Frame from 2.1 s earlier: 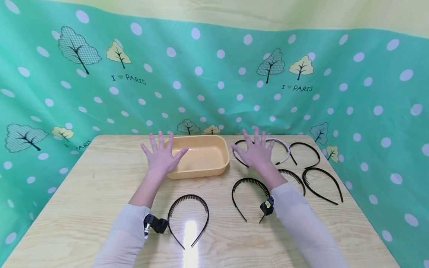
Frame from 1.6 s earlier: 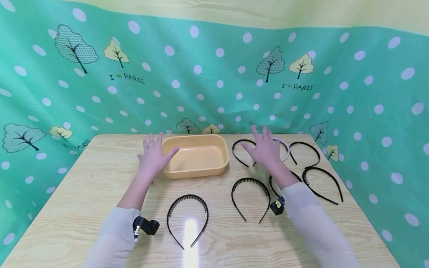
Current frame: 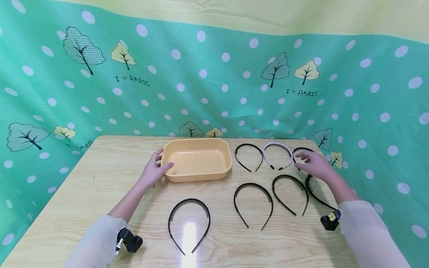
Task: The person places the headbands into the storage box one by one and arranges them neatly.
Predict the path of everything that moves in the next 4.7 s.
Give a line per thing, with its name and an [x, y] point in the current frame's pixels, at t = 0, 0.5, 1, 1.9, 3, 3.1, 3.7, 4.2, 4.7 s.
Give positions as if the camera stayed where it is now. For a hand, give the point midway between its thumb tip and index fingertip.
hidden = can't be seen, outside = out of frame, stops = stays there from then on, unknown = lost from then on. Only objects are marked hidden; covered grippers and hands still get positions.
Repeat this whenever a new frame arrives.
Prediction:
right hand: [293, 160] [301, 166] [308, 171] [321, 176] [319, 176] [319, 176] [318, 176] [323, 174] [328, 171]

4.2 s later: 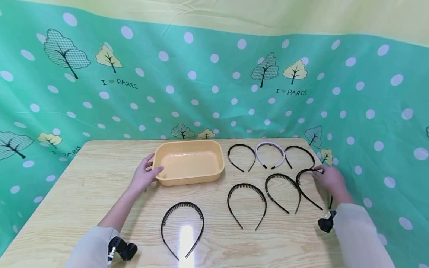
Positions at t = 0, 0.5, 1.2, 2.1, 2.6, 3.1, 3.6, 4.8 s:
black toothed headband: [314, 187] [314, 184] [312, 173] [296, 165] [286, 161] [278, 158] [269, 157] [251, 151]
right hand: [314, 172] [318, 168] [320, 158] [306, 153] [297, 150] [290, 147] [280, 146] [262, 140]

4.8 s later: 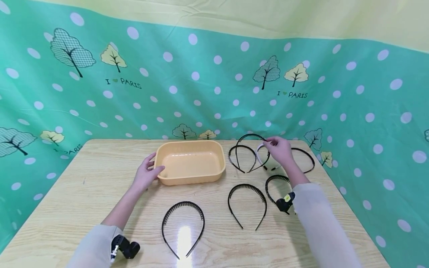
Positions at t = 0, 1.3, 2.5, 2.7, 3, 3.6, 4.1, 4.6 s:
black toothed headband: [252, 152] [234, 151] [220, 150] [218, 149] [215, 151] [208, 153] [204, 155] [201, 157]
right hand: [263, 141] [244, 139] [230, 139] [227, 139] [224, 139] [218, 142] [212, 144] [208, 147]

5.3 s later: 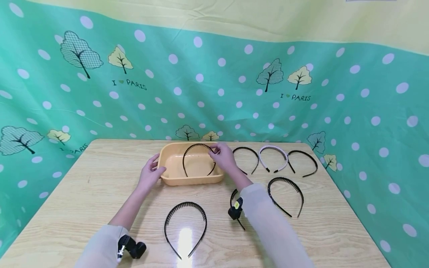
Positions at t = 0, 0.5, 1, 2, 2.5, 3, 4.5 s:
right hand: [206, 150] [205, 151] [205, 152] [204, 154] [203, 155] [203, 156] [222, 152]

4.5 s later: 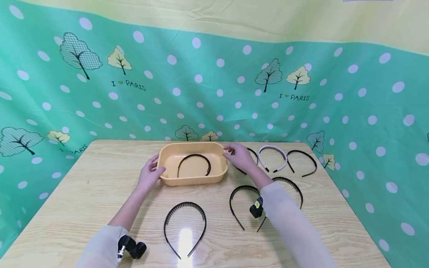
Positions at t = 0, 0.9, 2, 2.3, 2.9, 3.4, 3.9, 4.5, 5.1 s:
right hand: [221, 152] [242, 157] [268, 164] [274, 167] [281, 173] [285, 178] stops

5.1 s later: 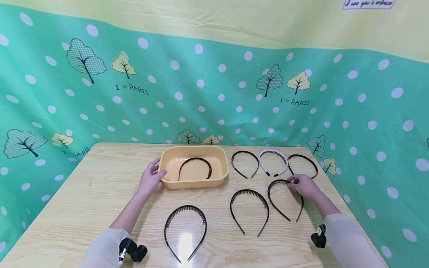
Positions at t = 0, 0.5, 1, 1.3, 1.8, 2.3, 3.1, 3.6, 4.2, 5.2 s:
black toothed headband: [286, 198] [284, 195] [281, 191] [280, 189] [275, 182] [269, 178] [259, 171] [253, 167] [250, 164] [243, 162]
right hand: [287, 185] [287, 181] [286, 176] [285, 173] [282, 167] [277, 164] [268, 157] [263, 154] [259, 151] [253, 149]

